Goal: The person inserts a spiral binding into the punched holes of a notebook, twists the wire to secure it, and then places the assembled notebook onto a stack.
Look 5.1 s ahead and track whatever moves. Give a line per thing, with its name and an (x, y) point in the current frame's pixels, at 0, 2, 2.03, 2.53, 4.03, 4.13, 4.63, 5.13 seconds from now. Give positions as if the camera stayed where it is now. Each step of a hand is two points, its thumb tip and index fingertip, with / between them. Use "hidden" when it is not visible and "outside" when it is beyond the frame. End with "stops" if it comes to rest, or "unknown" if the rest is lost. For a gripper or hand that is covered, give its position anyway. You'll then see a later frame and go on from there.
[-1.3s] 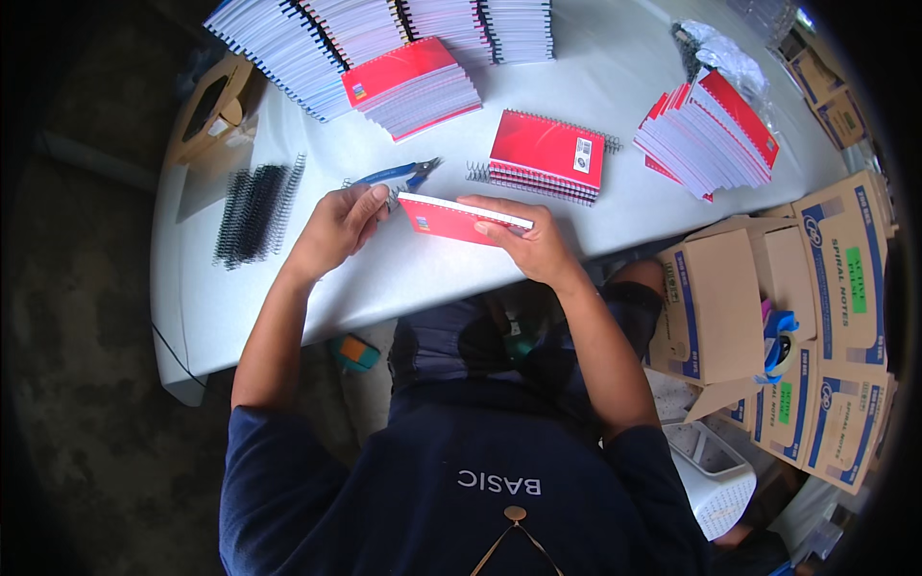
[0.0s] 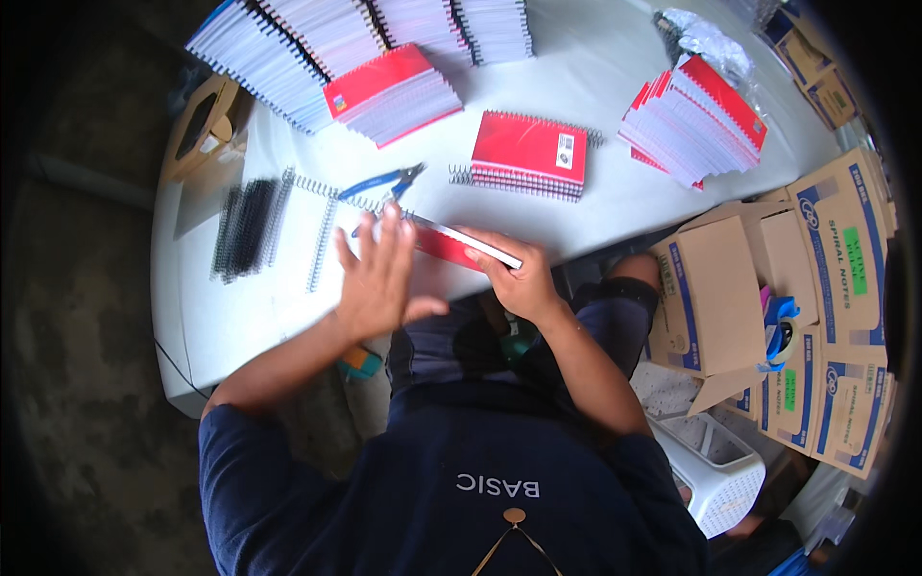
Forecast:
red notebook: (454, 245) (470, 251) (470, 251) (475, 246) (540, 142) stops
red notebook: (377, 79) (377, 79) (377, 79) (377, 79) (377, 79) (381, 71) (457, 211) (463, 213)
black spiral wire coil: (350, 199) (412, 245) (412, 243) (414, 231) (528, 166) stops
left hand: (441, 296)/(395, 211) (460, 265)/(474, 225) (464, 261)/(476, 223) (471, 261)/(476, 237) (442, 111)/(420, 66) (393, 91)/(384, 62) (419, 214)/(406, 176) (343, 207)/(346, 214)
right hand: (473, 255)/(461, 228) (454, 253)/(448, 232) (453, 253)/(447, 233) (450, 253)/(443, 238) (581, 189)/(634, 154) (585, 187)/(637, 152) (501, 207)/(487, 179) (480, 220)/(463, 195)

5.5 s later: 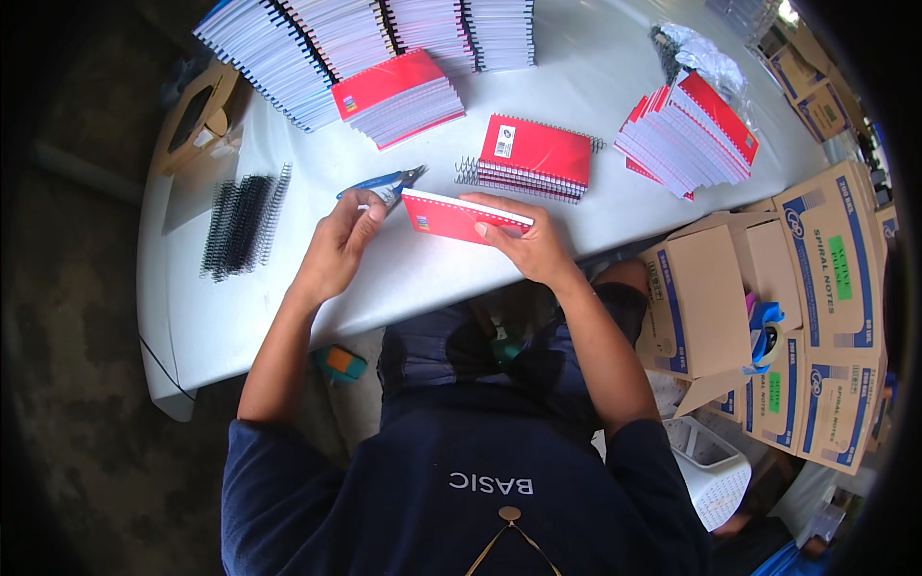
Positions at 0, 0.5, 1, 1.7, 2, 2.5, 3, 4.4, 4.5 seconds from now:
red notebook: (462, 219) (460, 223) (452, 247) (448, 269) (444, 278) (442, 257) (422, 249) (540, 154) (545, 128)
black spiral wire coil: (360, 210) (360, 195) (352, 226) (392, 239) (409, 254) (418, 242) (439, 240) (562, 120) (575, 103)
left hand: (379, 207)/(379, 229) (391, 197)/(389, 194) (424, 272)/(374, 202) (443, 313)/(383, 217) (459, 324)/(409, 226) (470, 372)/(458, 273) (500, 283)/(487, 202) (496, 133)/(463, 106) (508, 114)/(493, 94)
right hand: (480, 229)/(465, 199) (480, 230)/(463, 204) (471, 257)/(457, 229) (460, 277)/(442, 249) (461, 283)/(440, 257) (457, 271)/(446, 241) (451, 276)/(442, 246) (600, 178)/(594, 148) (626, 169)/(622, 143)

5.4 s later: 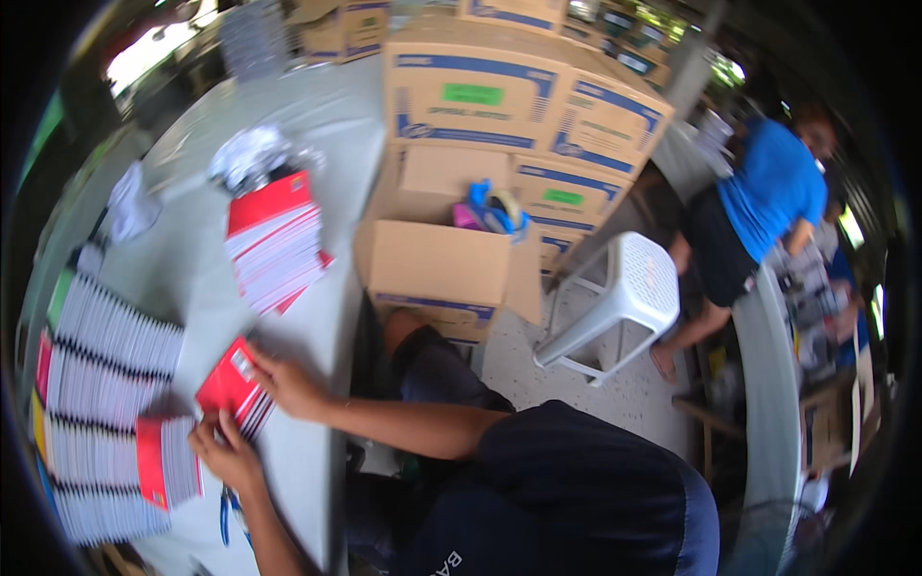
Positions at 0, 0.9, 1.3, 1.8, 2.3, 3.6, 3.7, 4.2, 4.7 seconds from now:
red notebook: (150, 461) (150, 461) (150, 461) (146, 453) (245, 480) (266, 485) (267, 488) (264, 484) (271, 476)
black spiral wire coil: hidden hidden hidden hidden hidden (208, 575) outside (234, 548) (211, 542)
left hand: (223, 412)/(216, 419) (202, 416)/(199, 410) (209, 415)/(207, 407) (162, 456)/(135, 446) (261, 510)/(213, 492) outside outside (227, 528)/(246, 532) (240, 518)/(216, 504)
right hand: (253, 371)/(251, 344) (246, 362)/(251, 341) (254, 358)/(256, 336) (259, 363)/(265, 322) (245, 455)/(229, 455) (278, 479)/(256, 476) (278, 480)/(256, 477) (275, 475)/(252, 468) (283, 474)/(263, 469)

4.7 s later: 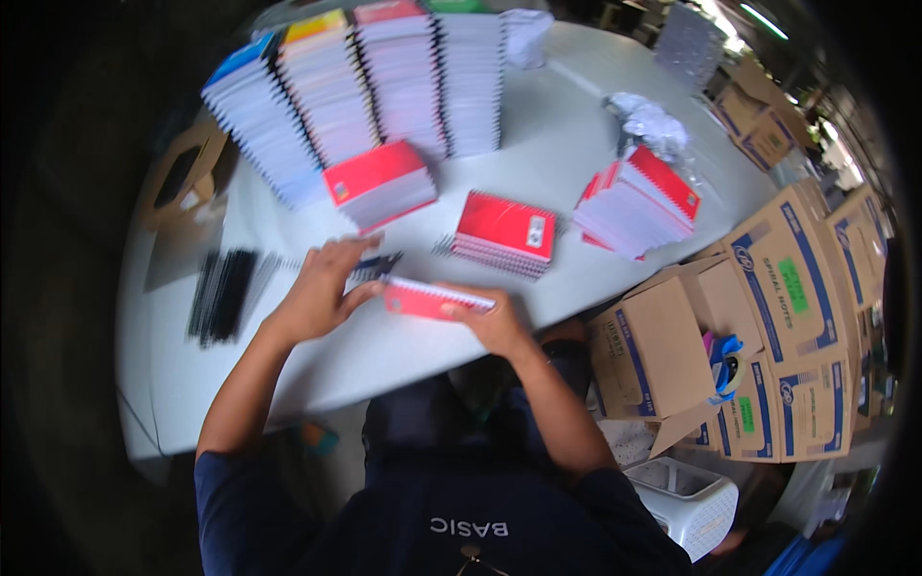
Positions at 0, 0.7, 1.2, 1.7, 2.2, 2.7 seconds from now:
red notebook: (435, 301) (409, 347) (401, 366) (391, 374) (405, 334) (411, 334)
black spiral wire coil: (320, 268) (322, 311) (328, 333) (337, 348) (376, 323) (376, 331)
left hand: (372, 289)/(371, 258) (379, 386)/(337, 320) (412, 425)/(366, 358) (422, 435)/(389, 363) (433, 371)/(423, 324) (427, 347)/(435, 326)
right hand: (441, 311)/(431, 288) (418, 353)/(402, 332) (408, 373)/(386, 350) (394, 378)/(378, 349) (405, 346)/(395, 325) (403, 341)/(400, 331)

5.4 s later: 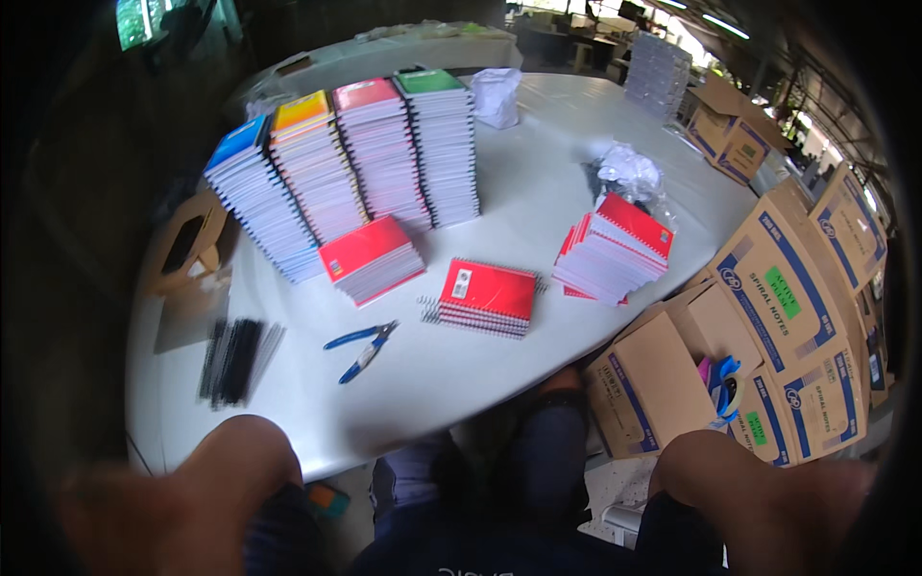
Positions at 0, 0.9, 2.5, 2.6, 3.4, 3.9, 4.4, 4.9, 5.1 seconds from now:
red notebook: (363, 248) (433, 367) (435, 363) (430, 363) (436, 364) (436, 370) (415, 415) (406, 433) (418, 420)
black spiral wire coil: hidden hidden (345, 371) (343, 381) (341, 377) (335, 362) (330, 390) (363, 412) (358, 398)
right hand: (732, 528)/(803, 536) (454, 337)/(434, 322) (447, 372)/(437, 352) (446, 371)/(435, 351) (450, 371)/(438, 350) (451, 376)/(440, 357) (429, 412)/(416, 395) (422, 430)/(401, 414) (424, 421)/(405, 403)

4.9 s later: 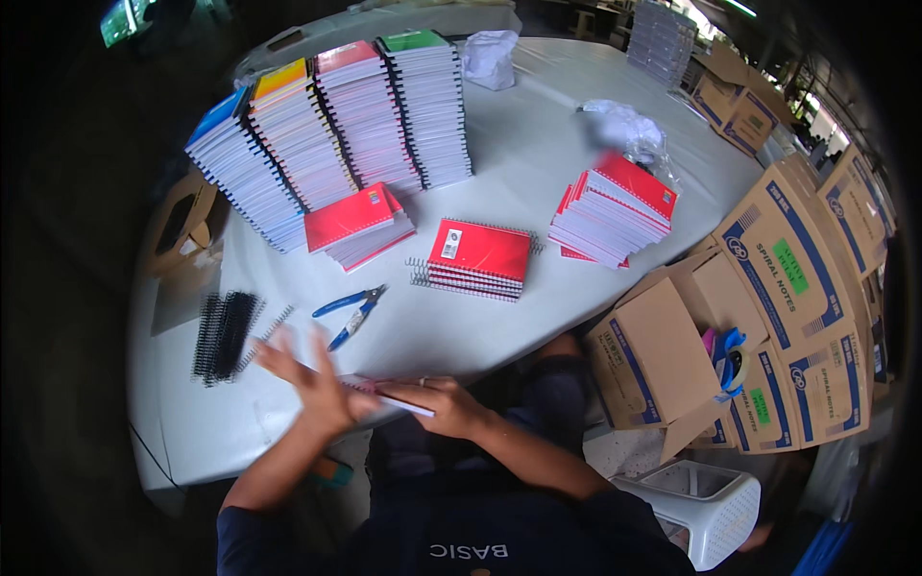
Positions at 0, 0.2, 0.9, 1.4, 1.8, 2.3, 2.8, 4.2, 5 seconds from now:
red notebook: (392, 402) (404, 388) (404, 358) (385, 357) (457, 240) (473, 247) (479, 246) (471, 247) (471, 247)
red notebook: (347, 216) (347, 216) (347, 216) (347, 216) (347, 216) (347, 216) (347, 216) (395, 335) (415, 332)
black spiral wire coil: (346, 380) (342, 367) (375, 352) (370, 351) (485, 210) (482, 225) stops
black spiral wire coil: (265, 338) (265, 338) (265, 338) (265, 338) (265, 338) (265, 338) (265, 338) (242, 320) (304, 347)
left hand: (406, 428)/(347, 358) (427, 472)/(399, 392) (430, 393)/(420, 349) (425, 373)/(426, 357) (444, 263)/(425, 231) (453, 248)/(433, 238) (429, 233)/(413, 222) (258, 304)/(253, 300) (347, 310)/(347, 327)
right hand: (408, 398)/(384, 381) (410, 388)/(388, 370) (409, 373)/(400, 354) (408, 370)/(403, 360) (515, 268)/(515, 241) (520, 257)/(522, 243) (510, 255)/(525, 250) (411, 339)/(400, 317) (425, 342)/(411, 322)

